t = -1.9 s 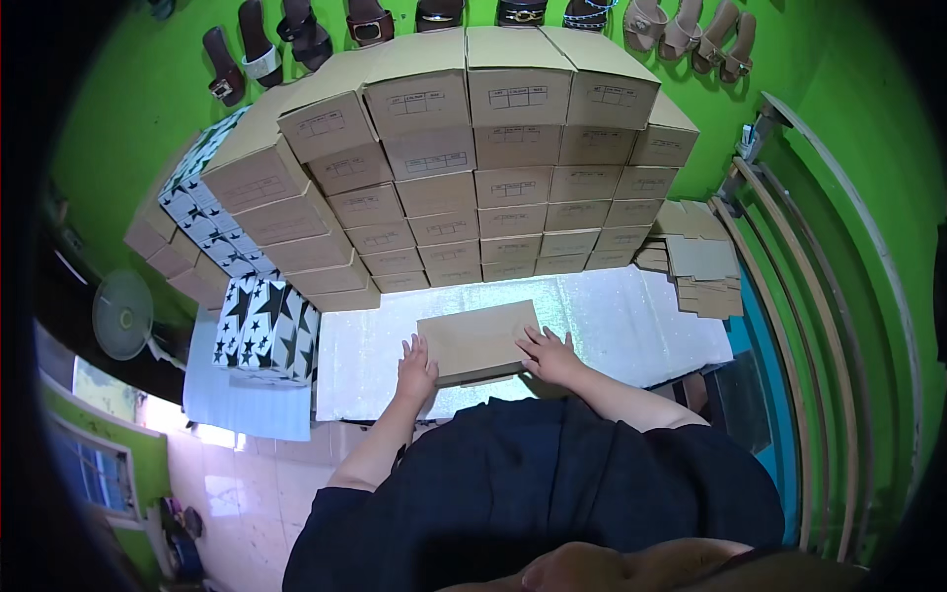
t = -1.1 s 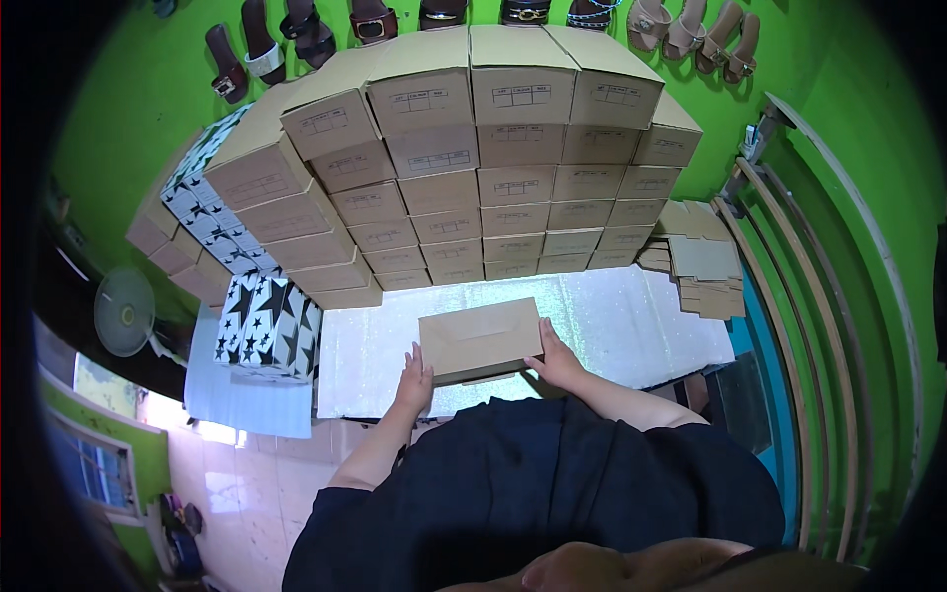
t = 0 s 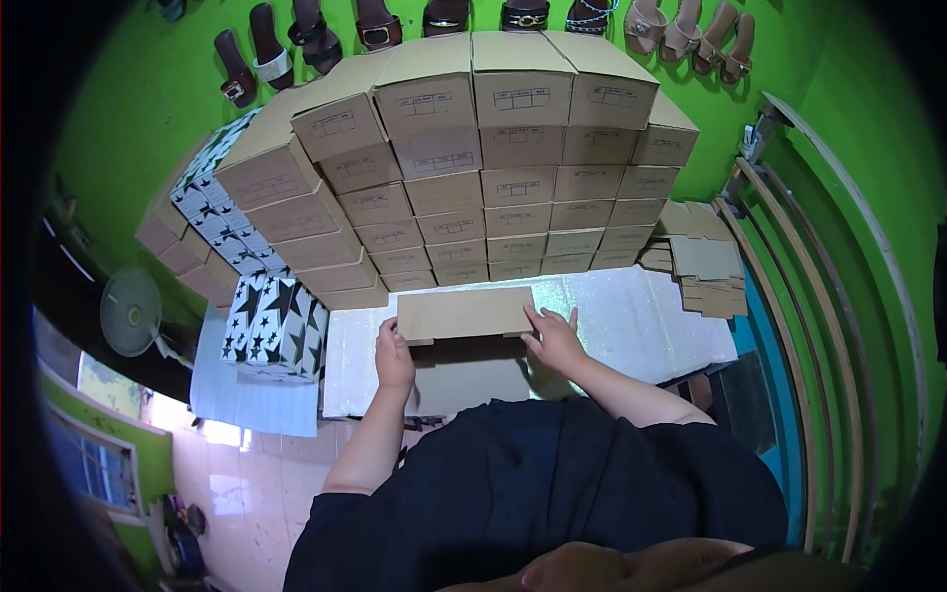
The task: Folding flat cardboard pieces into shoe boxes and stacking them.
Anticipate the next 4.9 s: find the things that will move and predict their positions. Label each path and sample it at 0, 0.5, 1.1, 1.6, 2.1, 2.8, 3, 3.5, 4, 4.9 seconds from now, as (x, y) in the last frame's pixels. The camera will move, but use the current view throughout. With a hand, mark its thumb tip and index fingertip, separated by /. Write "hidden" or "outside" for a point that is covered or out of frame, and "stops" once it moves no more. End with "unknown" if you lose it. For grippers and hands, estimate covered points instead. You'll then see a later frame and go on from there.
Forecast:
brown cardboard shoe box: (466, 333) (466, 337) (467, 336) (439, 337) (432, 360) (443, 335) (436, 336) (439, 338) (460, 340) (478, 328)
left hand: (397, 332)/(396, 317) (406, 342)/(385, 332) (417, 407)/(412, 405) (357, 325)/(358, 329) (348, 332)/(374, 338) (343, 364)/(375, 368) (377, 375)/(385, 372) (417, 390)/(404, 378) (426, 386)/(403, 357) (442, 378)/(428, 350)
right hand: (525, 341)/(529, 306) (519, 330)/(519, 305) (524, 321)/(527, 298) (511, 343)/(529, 348) (495, 372)/(517, 365) (493, 384)/(513, 341) (461, 401)/(475, 361) (484, 383)/(484, 379) (507, 370)/(520, 330) (536, 359)/(533, 328)

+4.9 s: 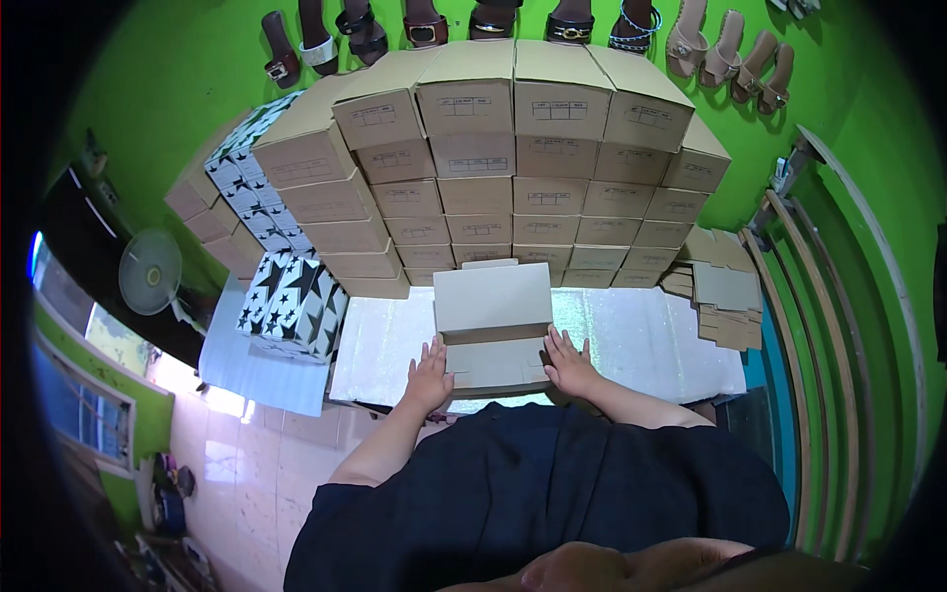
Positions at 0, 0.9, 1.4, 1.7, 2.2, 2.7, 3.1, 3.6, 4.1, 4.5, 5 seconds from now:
brown cardboard shoe box: (494, 332) (497, 356) (501, 358) (498, 353) (495, 349) (492, 347) (483, 340) (459, 325) (424, 317) (429, 331) (525, 332)
left hand: (452, 376)/(442, 346) (453, 380)/(441, 348) (470, 394)/(452, 335) (480, 386)/(479, 343) (474, 375)/(477, 351) (471, 382)/(466, 345) (460, 376)/(451, 340) (427, 363)/(419, 337) (429, 342)/(399, 312) (419, 361)/(400, 309) (451, 362)/(453, 314)
right hand: (547, 369)/(548, 337) (562, 310)/(545, 305) (550, 346)/(553, 324) (549, 349)/(552, 327) (549, 352)/(549, 332) (558, 362)/(569, 325) (552, 357)/(527, 335) (475, 379)/(460, 332) (412, 389)/(407, 332) (445, 367)/(436, 310) (552, 372)/(553, 306)

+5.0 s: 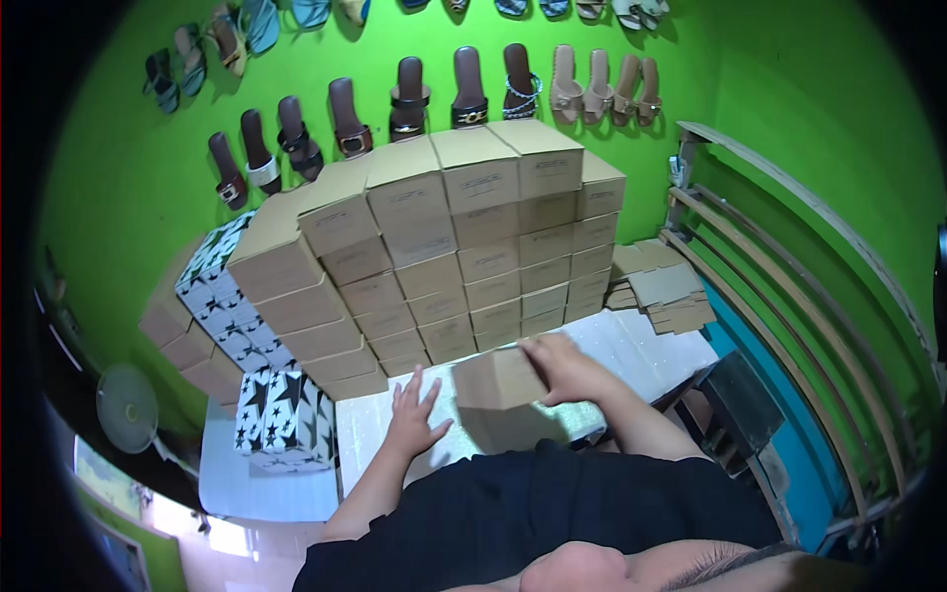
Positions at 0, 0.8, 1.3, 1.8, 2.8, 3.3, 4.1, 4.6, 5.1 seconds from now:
brown cardboard shoe box: (506, 377) (637, 159) (596, 151) stops
stack of flat cardboard blanks with a grey panel: (664, 295) (664, 295) (664, 295) (664, 295) (660, 293) (668, 307) (663, 357) (653, 370) (644, 375)
left hand: (451, 425)/(440, 381) (467, 395)/(443, 356) (455, 425)/(425, 389) (478, 403)/(449, 367) (503, 405)/(486, 370) (508, 414)/(491, 380) (487, 447)/(482, 410) (501, 458)/(491, 422) (554, 416)/(547, 396)
right hand: (542, 399)/(522, 343) (652, 205)/(653, 162) (596, 190)/(592, 146) (592, 307)/(598, 273) (656, 326)/(656, 305) (676, 359)/(674, 336) (651, 416)/(643, 398) (619, 428)/(615, 411) (701, 377)/(716, 368)

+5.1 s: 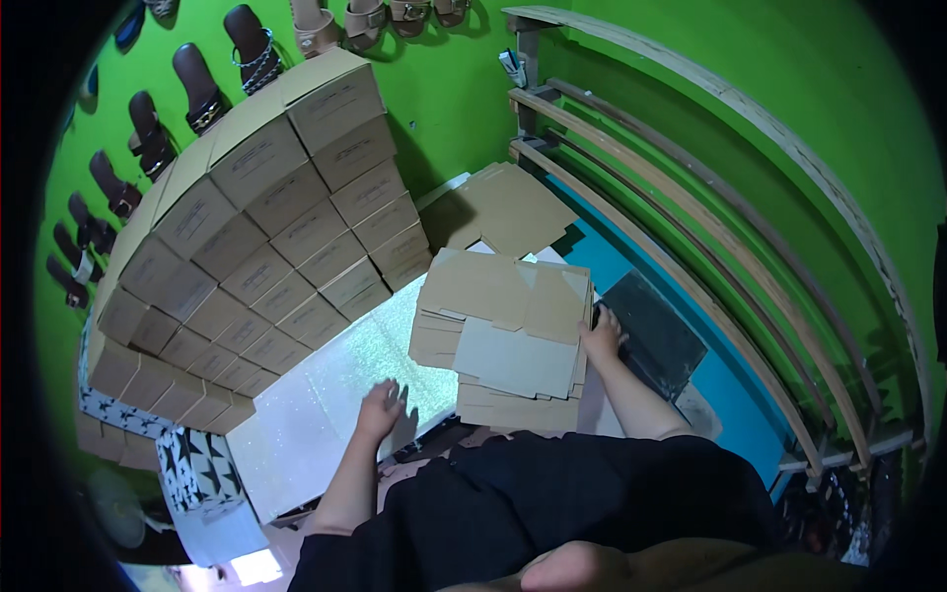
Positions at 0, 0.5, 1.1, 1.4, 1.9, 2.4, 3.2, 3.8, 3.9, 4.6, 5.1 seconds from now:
stack of flat cardboard blanks with a grey panel: (507, 330) (513, 327) (485, 358) (441, 360) stops
bundle of flat brown cardboard blanks: (500, 212) (500, 212) (500, 212) (500, 212) (500, 212) (500, 212) (502, 213) (515, 223) (504, 235) (431, 367) (412, 360)
left hand: (403, 404)/(393, 381) (439, 302)/(413, 291) (409, 357)/(389, 359) (380, 392)/(359, 391) (432, 353)/(415, 325) (430, 362)/(415, 331) (424, 360)/(412, 329) (423, 354)/(409, 327) (422, 367)/(408, 340) (359, 433)/(345, 413) (372, 423)/(351, 398)
right hand: (582, 322)/(604, 306) (573, 325)/(580, 314) (552, 337)/(555, 325) (492, 313)/(506, 281) unknown

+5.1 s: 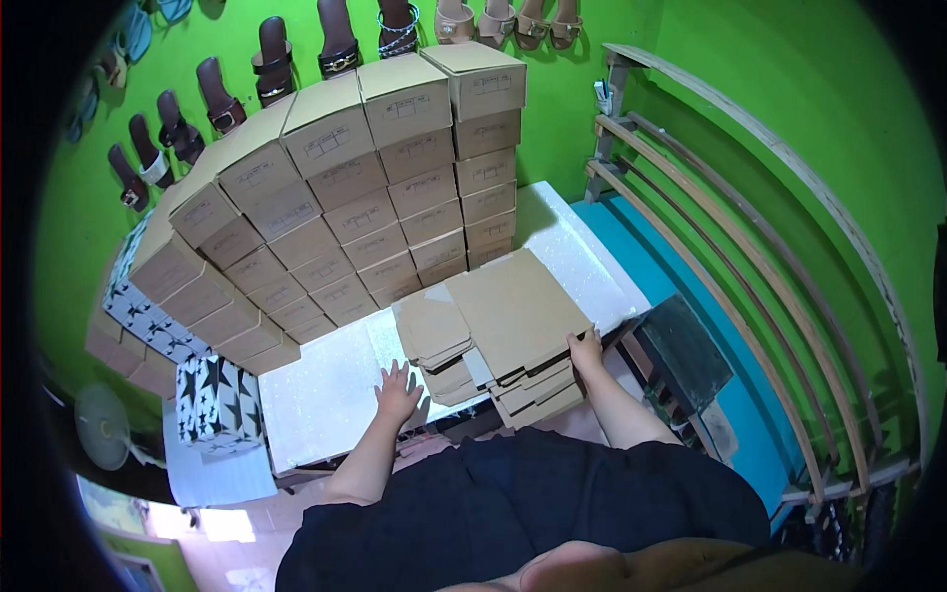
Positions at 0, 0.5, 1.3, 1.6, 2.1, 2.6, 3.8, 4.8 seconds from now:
bundle of flat brown cardboard blanks: (496, 323) (466, 321) stops
brown cardboard shoe box blank: (518, 311) (504, 301) (458, 302) (365, 317) (333, 374) (310, 330) (309, 369) (354, 390)
left hand: (423, 390)/(406, 363) (442, 371)/(419, 338) (378, 352)/(370, 332) (288, 372)/(280, 345) (262, 414)/(250, 383) (273, 398)/(253, 365) (275, 394)/(281, 391) (321, 424)/(323, 416)
right hand: (569, 333)/(590, 323) (564, 291)/(561, 294) (531, 281)/(524, 279) (463, 349)/(456, 343) (419, 324)/(398, 329) (351, 308)/(340, 297) (369, 395)/(345, 373) (403, 376)/(406, 363)

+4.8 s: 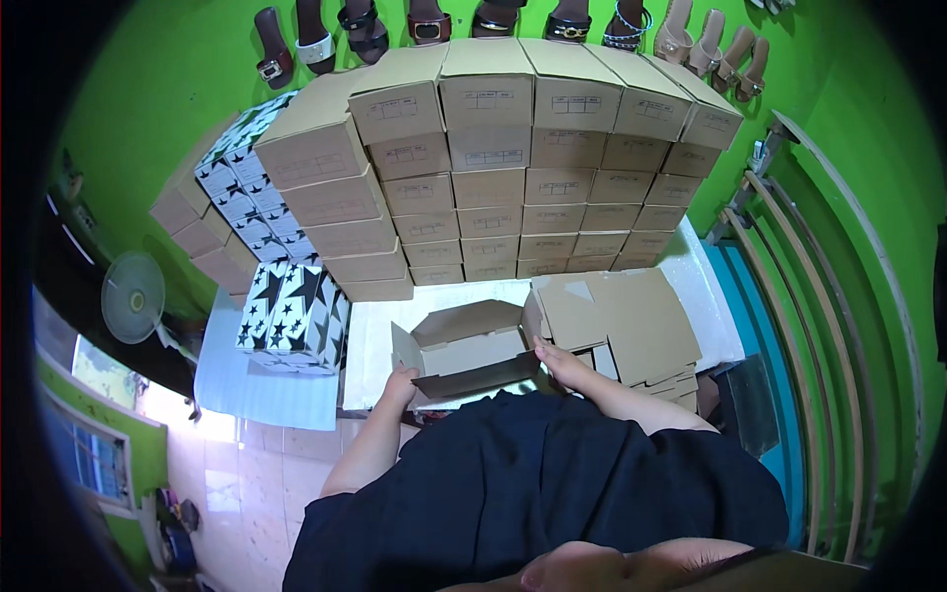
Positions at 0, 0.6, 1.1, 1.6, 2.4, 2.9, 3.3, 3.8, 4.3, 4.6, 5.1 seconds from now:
left hand: (415, 371)/(416, 363) (412, 367)/(418, 368) (413, 367)/(409, 362) (423, 370)/(403, 343) (438, 376)/(441, 349) (438, 373)/(435, 349) (435, 373)/(438, 342) (440, 369)/(438, 331) (447, 366)/(434, 328) stops
right hand: (535, 350)/(534, 338) (538, 347)/(538, 346) (534, 352)/(536, 337) (539, 348)/(525, 315) unknown

